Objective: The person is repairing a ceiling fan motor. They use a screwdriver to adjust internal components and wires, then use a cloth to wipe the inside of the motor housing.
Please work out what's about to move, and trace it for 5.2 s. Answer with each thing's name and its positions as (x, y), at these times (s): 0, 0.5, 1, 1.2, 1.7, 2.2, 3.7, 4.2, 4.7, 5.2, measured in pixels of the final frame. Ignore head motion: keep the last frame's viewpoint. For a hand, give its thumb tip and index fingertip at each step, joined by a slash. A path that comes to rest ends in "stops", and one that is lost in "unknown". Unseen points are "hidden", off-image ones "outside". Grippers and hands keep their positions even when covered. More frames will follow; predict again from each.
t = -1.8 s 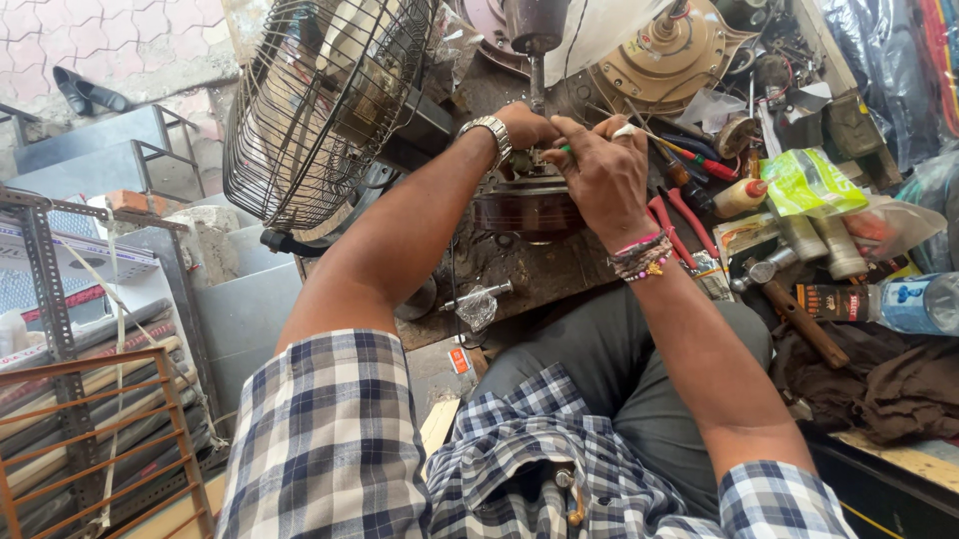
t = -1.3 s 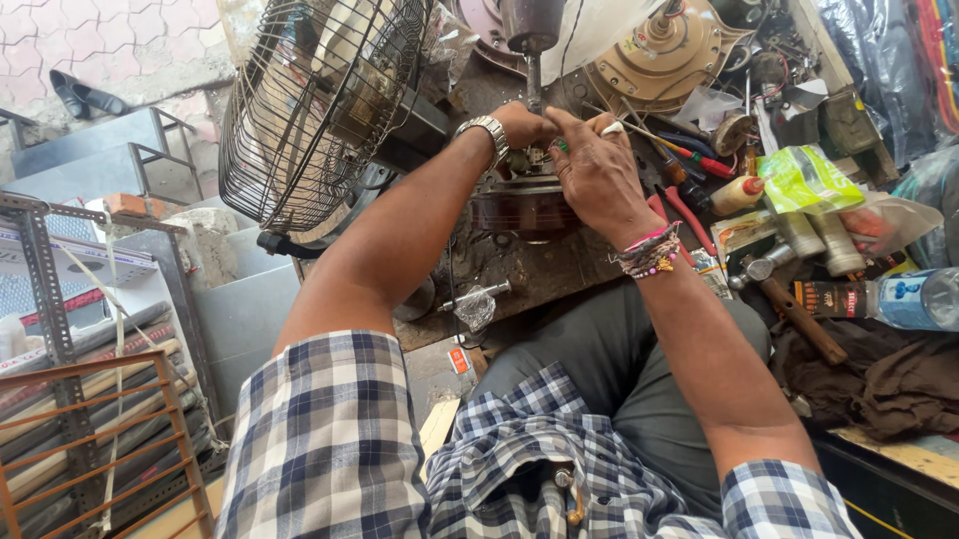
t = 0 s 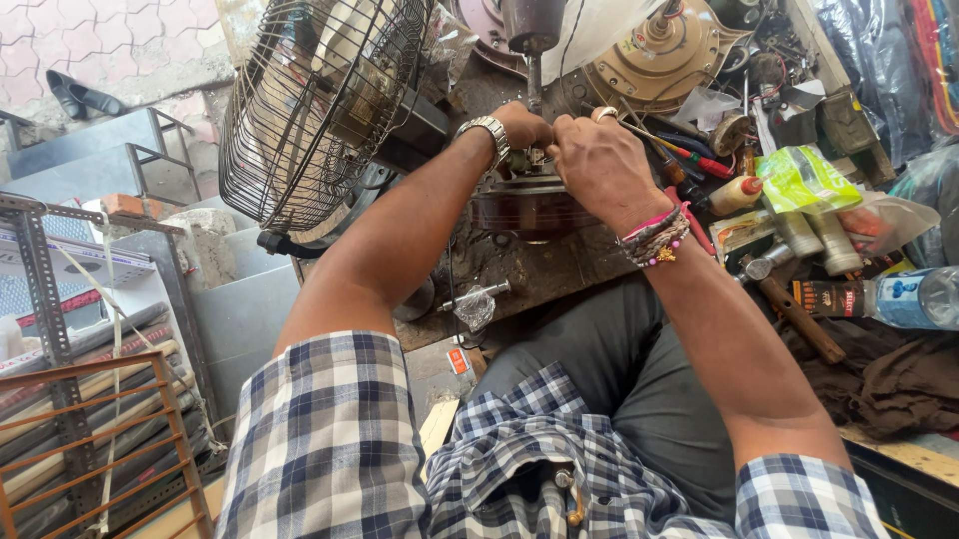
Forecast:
green-handled screwdriver: hidden hidden hidden hidden (564, 148) (638, 128) (592, 133) (587, 142) (587, 148) (586, 150)
right hand: (550, 145)/(568, 138) (554, 149)/(576, 142) (556, 157)/(561, 144) (550, 155)/(567, 147) (546, 149)/(567, 146) (623, 131)/(634, 130) (565, 150)/(564, 145) (567, 155)/(567, 143) stops

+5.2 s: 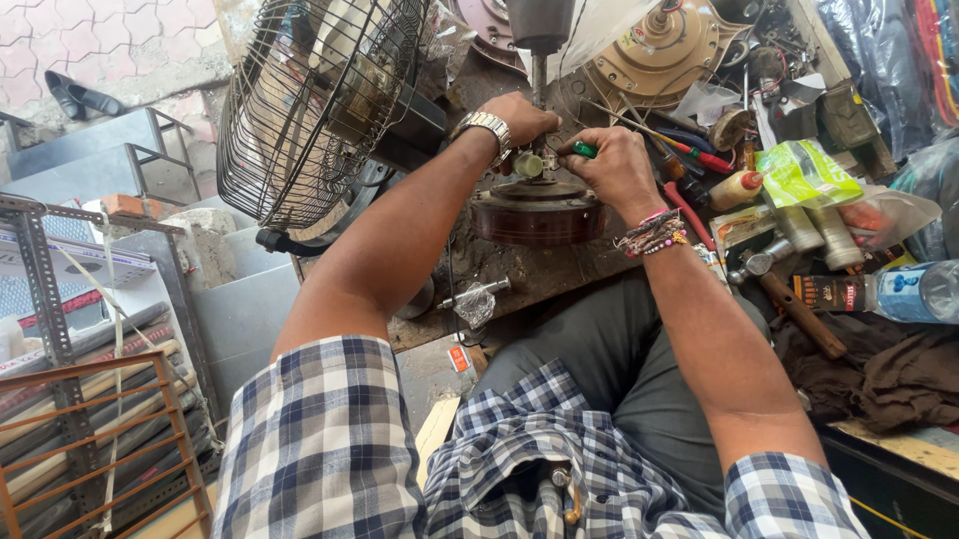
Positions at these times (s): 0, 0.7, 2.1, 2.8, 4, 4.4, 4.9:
green-handled screwdriver: (583, 150) (577, 152) (588, 157) (572, 160) (558, 157) hidden hidden
left hand: (559, 121)/(531, 128) (559, 121)/(531, 128) (544, 124)/(546, 129) (544, 112)/(544, 126) (548, 104)/(546, 126) stops
right hand: (568, 159)/(563, 144) (566, 162)/(561, 148) (587, 159)/(597, 141) (578, 166)/(578, 153) (560, 166)/(559, 144) (552, 161)/(573, 155) (551, 151)/(580, 149)

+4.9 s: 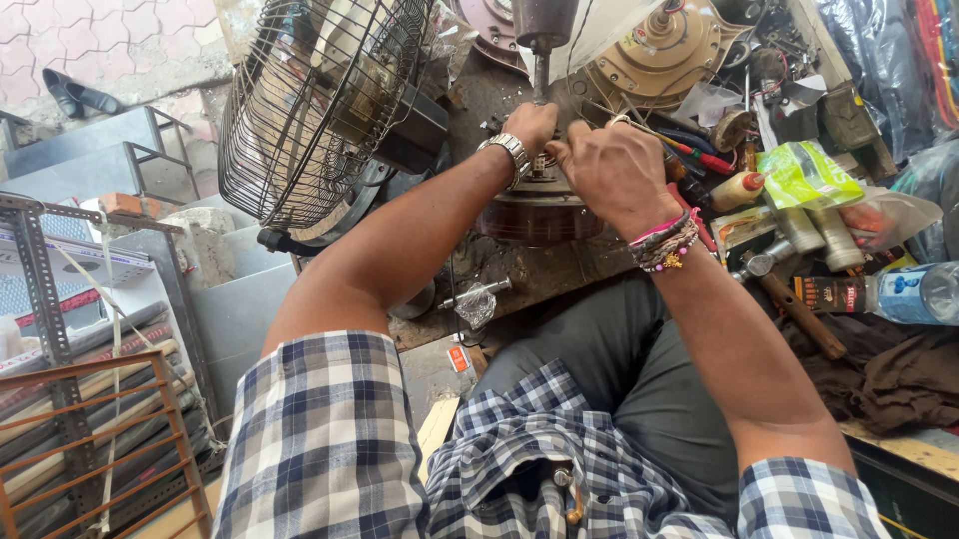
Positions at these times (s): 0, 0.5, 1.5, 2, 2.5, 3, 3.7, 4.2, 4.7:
left hand: (550, 106)/(542, 124) (550, 113)/(549, 130) stops
right hand: (552, 150)/(581, 149) (553, 155)/(574, 142) (554, 163)/(564, 144) (557, 157)/(569, 145) (576, 153)/(572, 141) (575, 155)/(562, 149) (571, 154)/(561, 148) (556, 160)/(572, 152) (559, 150)/(582, 151)

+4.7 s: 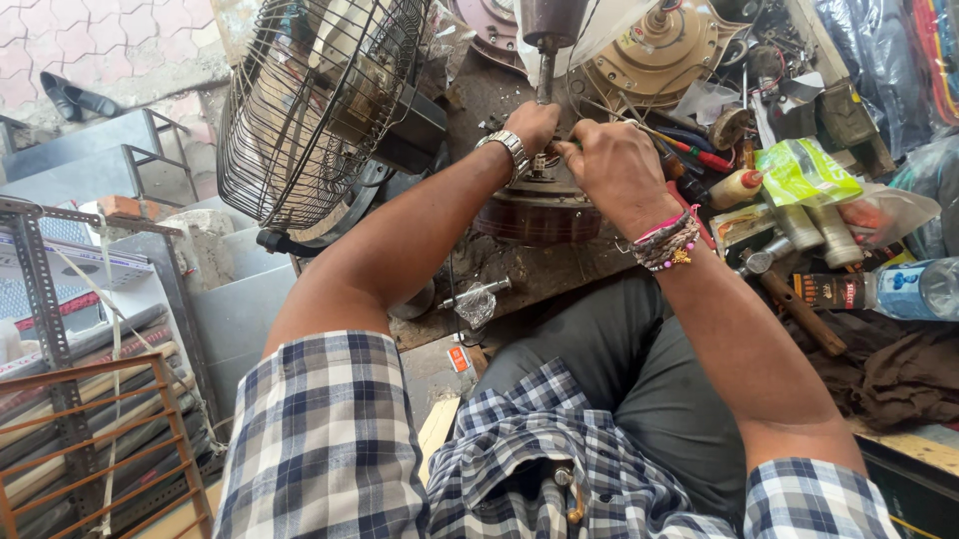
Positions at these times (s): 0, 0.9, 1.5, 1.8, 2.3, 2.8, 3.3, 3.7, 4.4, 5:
ceiling fan motor with downrod and canopy: (539, 189) (539, 190) (539, 188) (536, 187) (539, 188) (539, 188) (537, 188) (533, 187) (536, 196) (554, 204)
green-handled screwdriver: hidden hidden hidden hidden hidden hidden hidden hidden (692, 222) (628, 274)
left hand: (553, 117)/(550, 122) (551, 115)/(548, 124) (551, 116)/(549, 123) (550, 120)/(548, 121) (553, 120)/(550, 122) (552, 122)/(550, 123) (550, 111)/(549, 122) (545, 110)/(544, 122) (568, 88)/(563, 108) (607, 85)/(586, 81)
right hand: (558, 148)/(581, 148) (552, 157)/(580, 159) (560, 160)/(571, 151) (581, 150)/(564, 141) (580, 152)/(561, 140) (579, 152)/(563, 142) (570, 159)/(563, 157) (552, 154)/(567, 153) (719, 187)/(702, 200) (652, 244)/(627, 261)

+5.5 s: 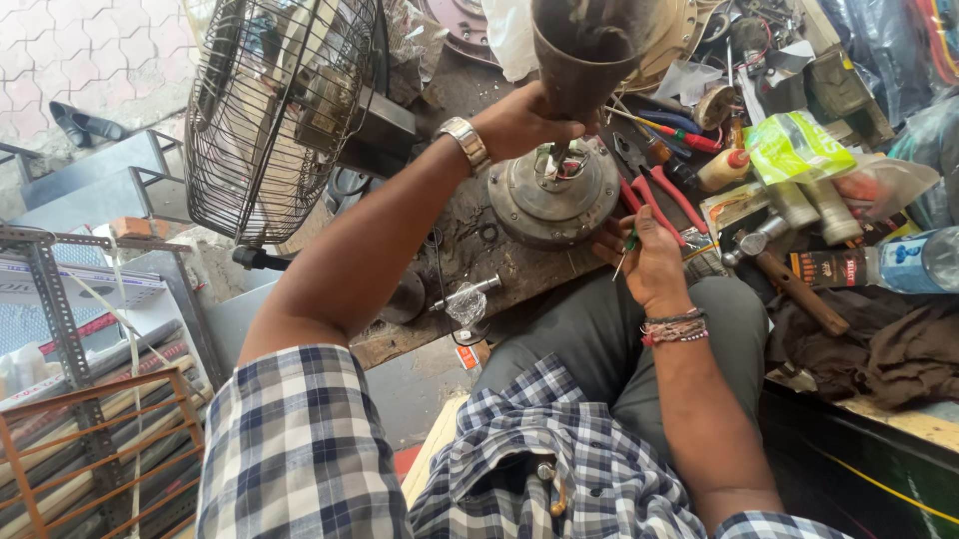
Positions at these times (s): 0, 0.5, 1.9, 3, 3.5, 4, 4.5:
ceiling fan motor with downrod and canopy: (554, 172) (552, 175) (553, 165) (558, 166) (563, 171) (567, 192) (565, 192)
green-handled screwdriver: (628, 247) (649, 223) (525, 273) (411, 257) (556, 244) (806, 111) (794, 104)
small metal bolt: hidden hidden hidden hidden hidden (733, 66) (710, 69)
left hand: (574, 132)/(585, 111) (579, 130)/(573, 106) (573, 115)/(573, 97) (586, 113)/(593, 38) (613, 93)/outside (584, 169)/(635, 41) (580, 172)/(631, 64)
right hand: (651, 207)/(626, 223) (628, 213)/(636, 220) (511, 275)/(516, 264) (423, 245)/(422, 245) (537, 260)/(543, 238) (749, 89)/(764, 77) (736, 103)/(749, 76)

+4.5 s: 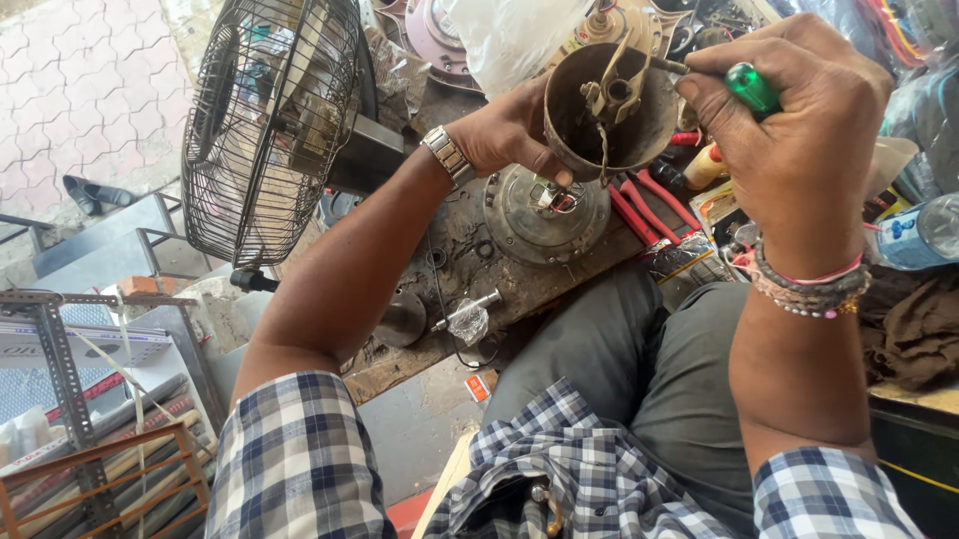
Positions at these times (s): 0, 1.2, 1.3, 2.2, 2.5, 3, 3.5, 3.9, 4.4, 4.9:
ceiling fan motor with downrod and canopy: (551, 201) (549, 206) (549, 211) (545, 220) (546, 205) stops
green-handled screwdriver: (752, 90) (742, 84) (743, 96) (681, 164) (726, 94) (729, 92) (736, 97) (750, 94) (740, 101) (736, 170)
small metal bolt: (668, 66) (653, 82) (645, 83) (629, 76) (623, 74) (612, 74) (630, 76) (642, 88) (627, 87) hidden
left hand: (562, 179)/(601, 74) (544, 193)/(605, 117) (532, 195)/(598, 130) (526, 214)/(599, 152) (545, 188)/(598, 92) (549, 192)/(600, 101) (546, 189)/(597, 98) (551, 193)/(605, 97) (550, 193)/(604, 97) (562, 203)/(609, 89)
right hand: (698, 95)/(706, 68) (652, 113)/(677, 81) (653, 125)/(673, 82) (617, 196)/(593, 115) (632, 99)/(647, 78) (643, 80)/(652, 75) (655, 96)/(666, 79) (667, 108)/(676, 93) (638, 101)/(662, 83) (667, 137)/(688, 102)

